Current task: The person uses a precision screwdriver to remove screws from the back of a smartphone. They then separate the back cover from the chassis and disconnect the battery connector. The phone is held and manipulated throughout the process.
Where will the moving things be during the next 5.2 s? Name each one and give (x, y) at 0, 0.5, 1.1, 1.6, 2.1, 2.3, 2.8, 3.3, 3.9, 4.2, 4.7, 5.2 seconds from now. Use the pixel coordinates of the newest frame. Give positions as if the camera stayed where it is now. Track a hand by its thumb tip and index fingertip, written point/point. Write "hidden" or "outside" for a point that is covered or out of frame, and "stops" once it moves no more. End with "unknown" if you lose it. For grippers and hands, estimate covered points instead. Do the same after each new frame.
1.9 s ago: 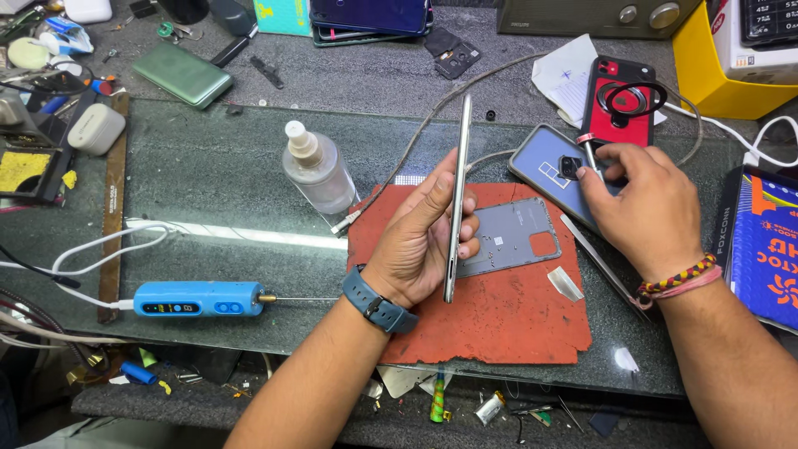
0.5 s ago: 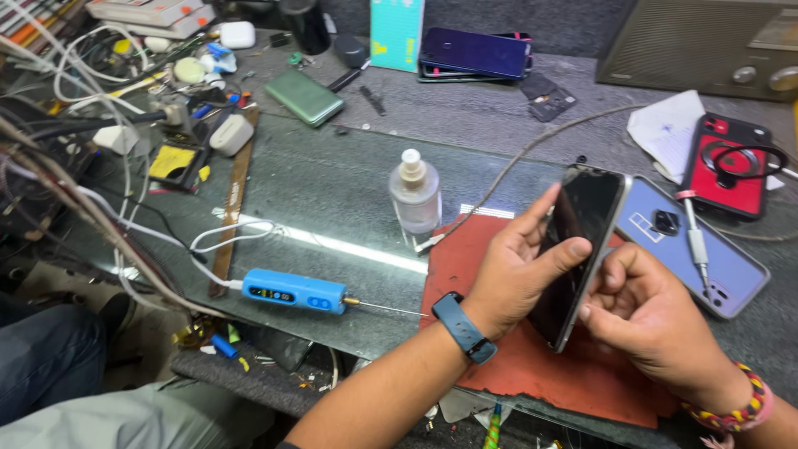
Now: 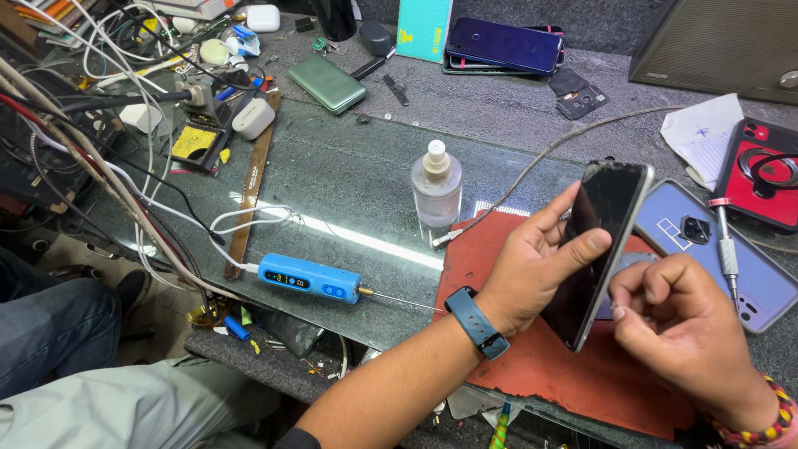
smartphone with cracked screen: (598, 249) (597, 246) (602, 266) (598, 268) (593, 264) (591, 262) (601, 280) (609, 296) (608, 297) (616, 295) (611, 311) (586, 373)
left hand: (600, 241)/(583, 184) (609, 247)/(605, 193) (616, 261)/(619, 215) (616, 262)/(618, 216) (612, 259)/(612, 212) (611, 258)/(609, 213) (621, 277)/(625, 224) (627, 288)/(646, 250) (622, 279)/(648, 273) (618, 273)/(626, 289) (617, 275)/(654, 317) (625, 360)/(622, 375)
right hand: (619, 318)/(651, 300) (624, 312)/(640, 302) (601, 340)/(667, 365) (602, 338)/(665, 365) (608, 338)/(657, 354) (605, 336)/(650, 343) (615, 324)/(669, 327) (662, 267)/(727, 270) (668, 269)/(757, 252) (672, 273)/(752, 248) (669, 299)/(745, 277) (657, 349)/(733, 337)

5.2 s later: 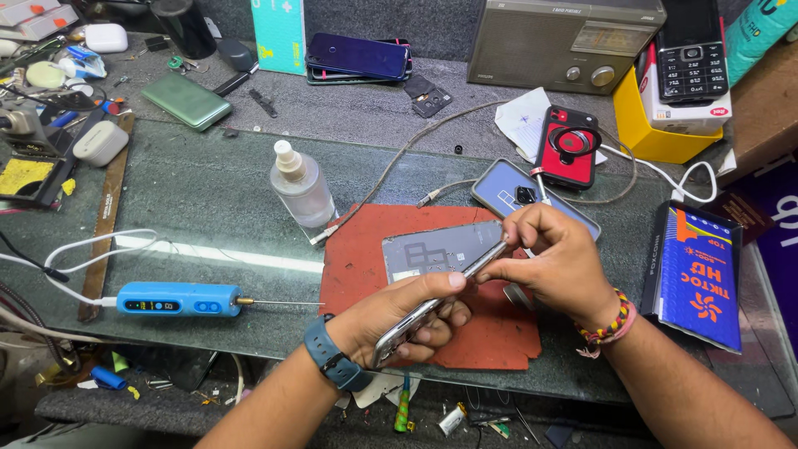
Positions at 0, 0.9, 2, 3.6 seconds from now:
smartphone with cracked screen: (439, 299) (437, 440) outside outside
left hand: (457, 276)/(465, 295) (417, 366)/(486, 398) (371, 426)/(439, 401) (308, 434)/(400, 396)
right hand: (489, 271)/(531, 247) (455, 417)/(476, 376) (449, 442)/(492, 428) outside

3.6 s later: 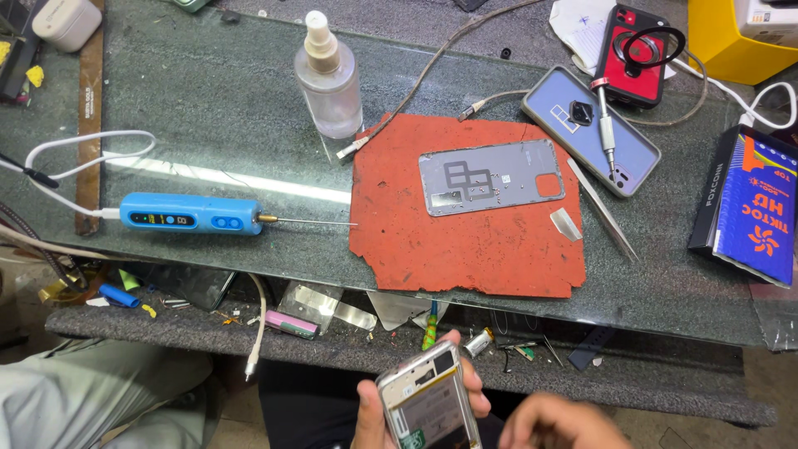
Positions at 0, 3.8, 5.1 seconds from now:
smartphone with cracked screen: (430, 405) (505, 365) (524, 419)
silver phone midframe: hidden (508, 364) (552, 419)
right hand: (514, 441)/(522, 436) (543, 362)/(554, 346) (572, 417)/(615, 412)

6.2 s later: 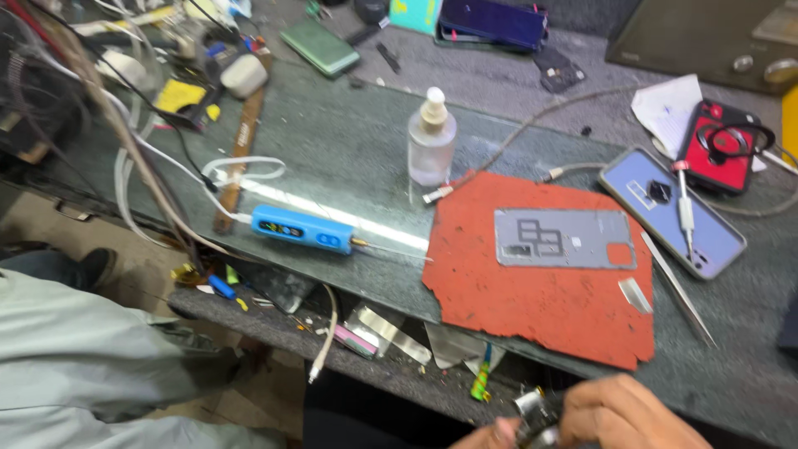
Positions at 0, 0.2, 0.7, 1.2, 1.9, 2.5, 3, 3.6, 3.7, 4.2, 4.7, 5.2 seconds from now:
smartphone with cracked screen: (539, 434) (519, 437) (523, 440) (510, 435) (479, 416) (477, 404) (472, 392) (487, 412) (487, 414) (496, 424) (493, 423) (497, 431)
silver phone midframe: (542, 435) (522, 436) (526, 439) outside (658, 237) (578, 233) stops
right hand: outside/(577, 432) outside/(554, 412) (576, 446)/(564, 371) outside/(598, 448) (744, 293)/(767, 274) (649, 317)/(657, 298) (528, 439)/(524, 420) (518, 427)/(523, 379) (520, 424)/(524, 380) (529, 412)/(533, 397) (523, 411)/(520, 390) (536, 433)/(542, 415)

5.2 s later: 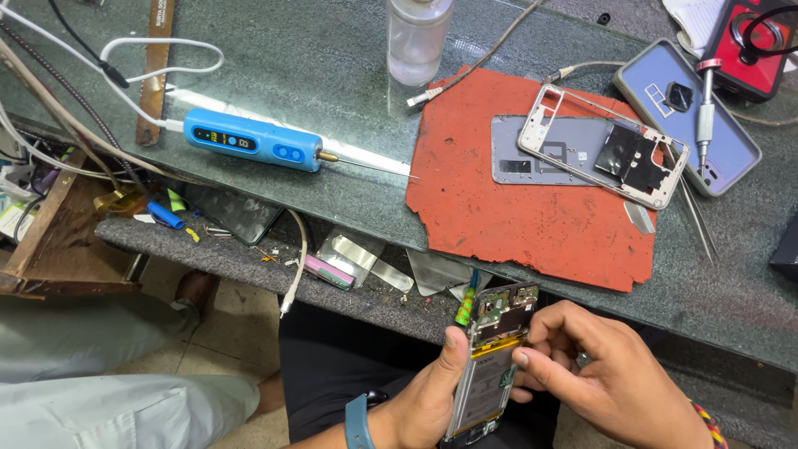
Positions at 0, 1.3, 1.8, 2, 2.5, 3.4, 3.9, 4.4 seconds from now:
smartphone with cracked screen: (489, 367) (478, 367) (478, 369) (478, 369) (477, 369) (485, 379) (482, 384) (474, 384)
left hand: (444, 327)/(529, 345) (430, 311)/(520, 336) (427, 302)/(524, 342) (429, 299)/(524, 344) (426, 317)/(518, 332) (432, 322)/(530, 369) (442, 362)/(508, 359) (423, 332)/(510, 371)
right hand: (529, 367)/(535, 347) (506, 401)/(511, 382) (515, 399)/(509, 382) (523, 396)/(533, 393) (536, 383)/(552, 358) (523, 408)/(544, 435) (497, 407)/(522, 411) (511, 398)/(528, 429)

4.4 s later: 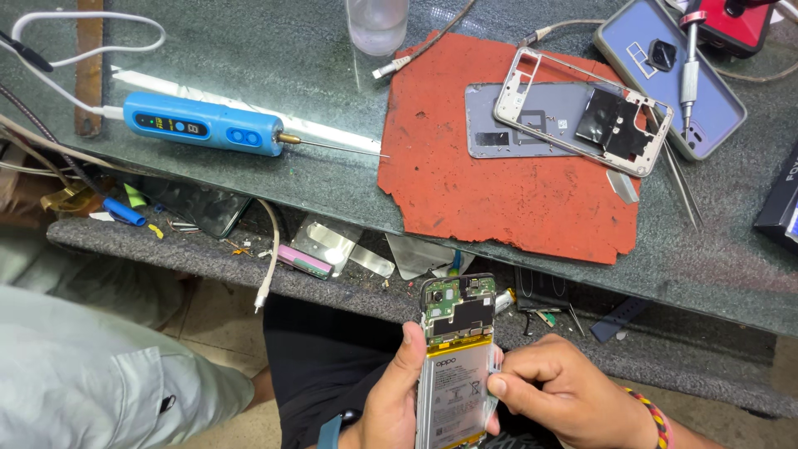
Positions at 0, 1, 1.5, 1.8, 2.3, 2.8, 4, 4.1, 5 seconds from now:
smartphone with cracked screen: (455, 372) (442, 357) (445, 359) (449, 361) (453, 365) (461, 373) (470, 382) (467, 383) (460, 395)
left hand: (400, 321)/(492, 355) (379, 325)/(482, 311) (387, 325)/(489, 323) (393, 323)/(484, 319) (409, 334)/(485, 323) (418, 342)/(495, 340) (427, 353)/(505, 358) (422, 351)/(502, 361) (416, 368)/(499, 372)
right hand: (493, 383)/(512, 413) (501, 399)/(508, 374) (494, 366)/(487, 367) (493, 368)/(493, 369) (492, 369)/(500, 370) (495, 377)/(519, 384) (501, 401)/(503, 418) (499, 402)/(503, 421) (497, 421)/(542, 432)

